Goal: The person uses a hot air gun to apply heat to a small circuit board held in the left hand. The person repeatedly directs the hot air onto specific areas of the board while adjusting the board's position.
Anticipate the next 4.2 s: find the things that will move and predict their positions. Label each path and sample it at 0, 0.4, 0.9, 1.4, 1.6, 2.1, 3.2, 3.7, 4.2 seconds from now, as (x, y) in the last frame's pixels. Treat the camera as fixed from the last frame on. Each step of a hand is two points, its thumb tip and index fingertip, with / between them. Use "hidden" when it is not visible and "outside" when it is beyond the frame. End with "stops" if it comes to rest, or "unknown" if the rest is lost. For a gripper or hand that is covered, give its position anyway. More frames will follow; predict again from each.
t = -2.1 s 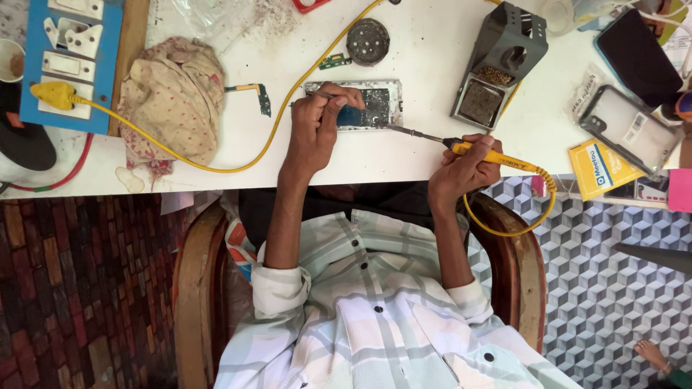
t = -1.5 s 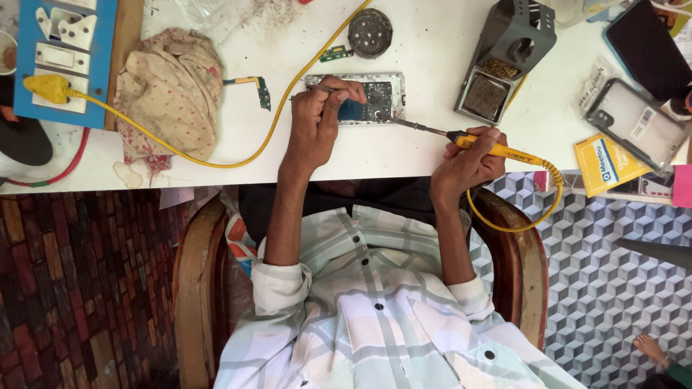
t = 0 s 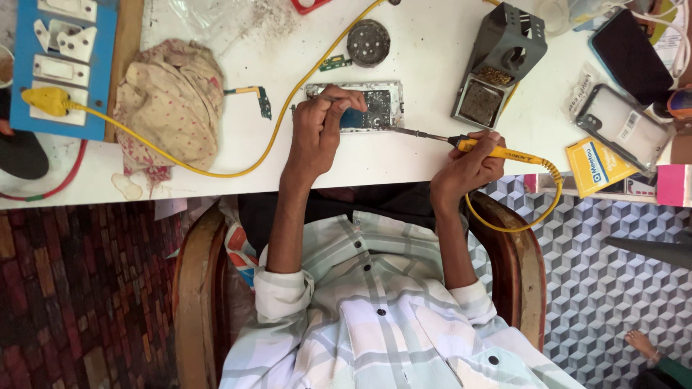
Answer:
yellow soldering iron: (478, 147) (484, 144) (487, 142) (504, 141) (502, 146) (493, 126) (482, 122) stops
right hand: (498, 135)/(470, 142) (505, 133)/(478, 139) (506, 130)/(478, 137) (528, 141)/(503, 135) (512, 139)/(502, 137) (500, 113)/(484, 120) (490, 107)/(473, 121) (489, 108)/(475, 132) (492, 109)/(477, 132)

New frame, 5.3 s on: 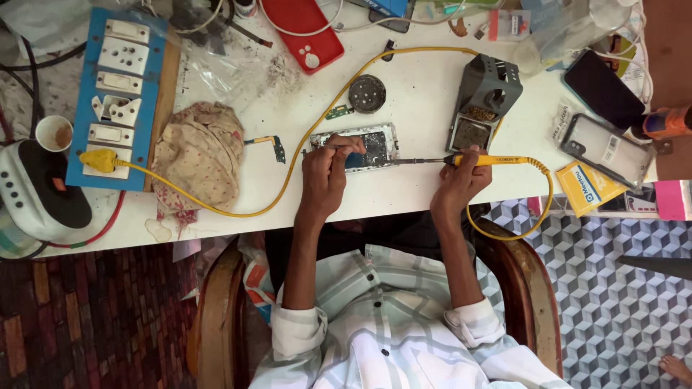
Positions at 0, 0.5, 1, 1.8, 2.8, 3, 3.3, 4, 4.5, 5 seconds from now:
right hand: (477, 146)/(465, 162) (471, 146)/(458, 154) (472, 147)/(460, 154) (479, 152)/(465, 159) (473, 133)/(463, 145) (475, 135)/(463, 147) (474, 134)/(464, 144) stops

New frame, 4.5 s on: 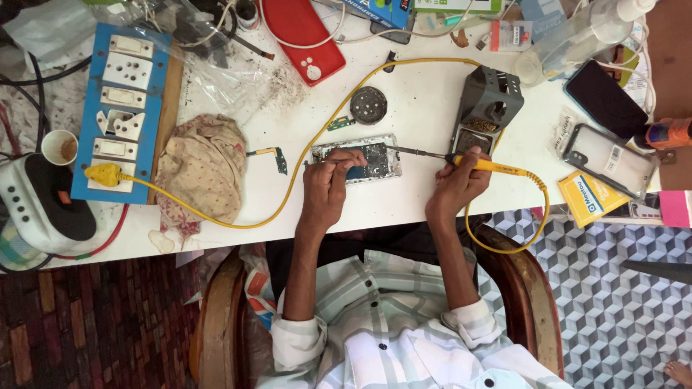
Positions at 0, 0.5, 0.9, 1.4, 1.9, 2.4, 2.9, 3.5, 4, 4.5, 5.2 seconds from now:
right hand: (476, 149)/(465, 156) (472, 146)/(462, 153) (474, 146)/(463, 157) (474, 148)/(462, 157) (473, 148)/(462, 157) (479, 163)/(472, 166) (469, 160)/(464, 168) (470, 161)/(464, 169) stops

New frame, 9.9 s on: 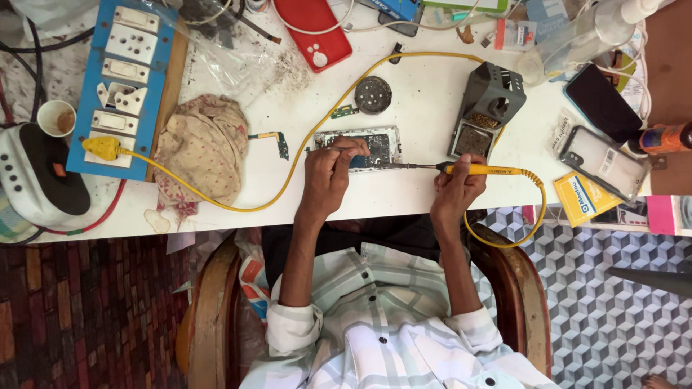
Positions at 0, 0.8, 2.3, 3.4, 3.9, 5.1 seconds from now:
yellow soldering iron: (463, 169) (470, 171) (485, 157) (480, 163) (480, 170) (487, 167)
opened white smartphone with exposed circuit board: (358, 149) (361, 151) (375, 149) stops
metal tweezers: (337, 148) (338, 148) (350, 122) (364, 79) (346, 102) (357, 124)
left hand: (355, 146)/(359, 155) (352, 148)/(358, 155) (355, 121)/(365, 130) (370, 64)/(382, 73) (332, 89)/(350, 100) (357, 116)/(368, 119)
right hand: (467, 156)/(460, 161) (478, 158)/(470, 163) (492, 149)/(479, 153) (489, 154)/(475, 160) (493, 159)/(478, 169) (498, 156)/(484, 165)

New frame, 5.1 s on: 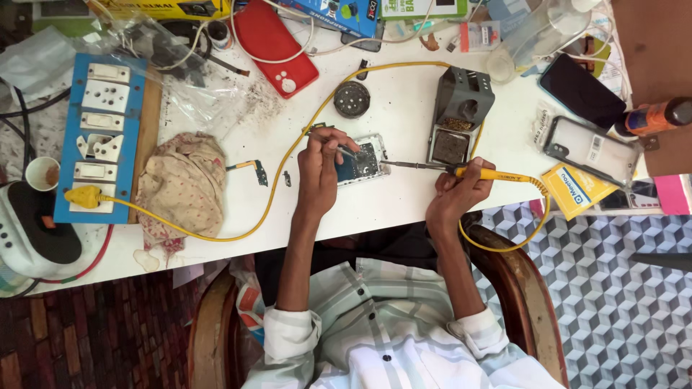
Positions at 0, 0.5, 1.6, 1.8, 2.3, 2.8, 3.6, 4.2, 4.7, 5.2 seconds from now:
yellow soldering iron: (471, 172) (468, 168) (465, 162) (466, 160) (464, 159) (458, 155) stops
left hand: (333, 137)/(345, 139) (334, 144)/(343, 145) (335, 140)/(345, 151) (336, 142)/(343, 152) (336, 144)/(343, 152) (338, 146)/(346, 156) stops
right hand: (481, 160)/(469, 171) (481, 156)/(467, 165) (452, 153)/(453, 153) (465, 150)/(455, 155) (464, 147)/(452, 150) (460, 144)/(447, 150) (458, 143)/(443, 148) (448, 141)/(433, 152) (452, 144)/(437, 147) (457, 146)/(442, 149)

